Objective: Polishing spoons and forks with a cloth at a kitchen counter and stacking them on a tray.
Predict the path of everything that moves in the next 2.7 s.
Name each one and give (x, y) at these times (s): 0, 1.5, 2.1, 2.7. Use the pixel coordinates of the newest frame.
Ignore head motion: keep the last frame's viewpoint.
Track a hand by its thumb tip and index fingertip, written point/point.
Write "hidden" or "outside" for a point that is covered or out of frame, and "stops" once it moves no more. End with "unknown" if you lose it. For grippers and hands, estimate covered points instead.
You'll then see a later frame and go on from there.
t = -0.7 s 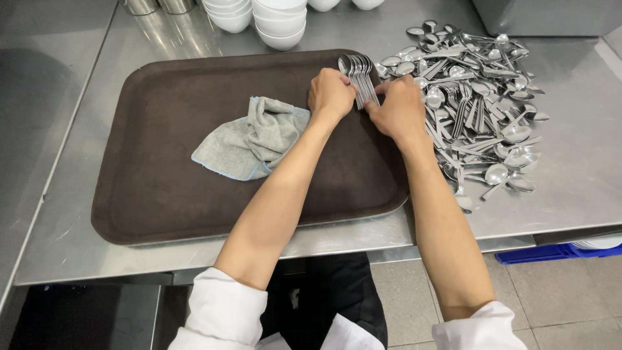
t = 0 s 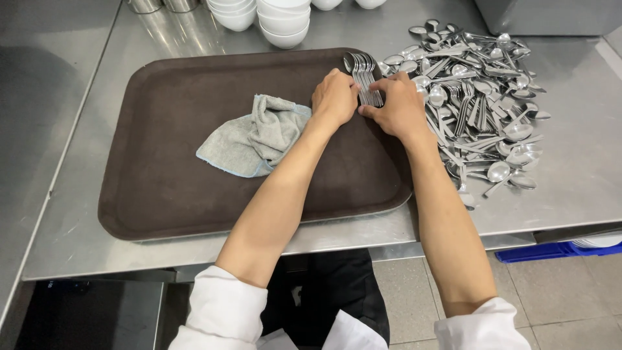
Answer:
left hand: (357, 85)/(354, 92) (358, 99)/(356, 75) (356, 97)/(353, 68) (352, 82)/(345, 47)
right hand: (364, 110)/(371, 90) (368, 114)/(372, 92) (362, 103)/(364, 91) (428, 90)/(429, 82)

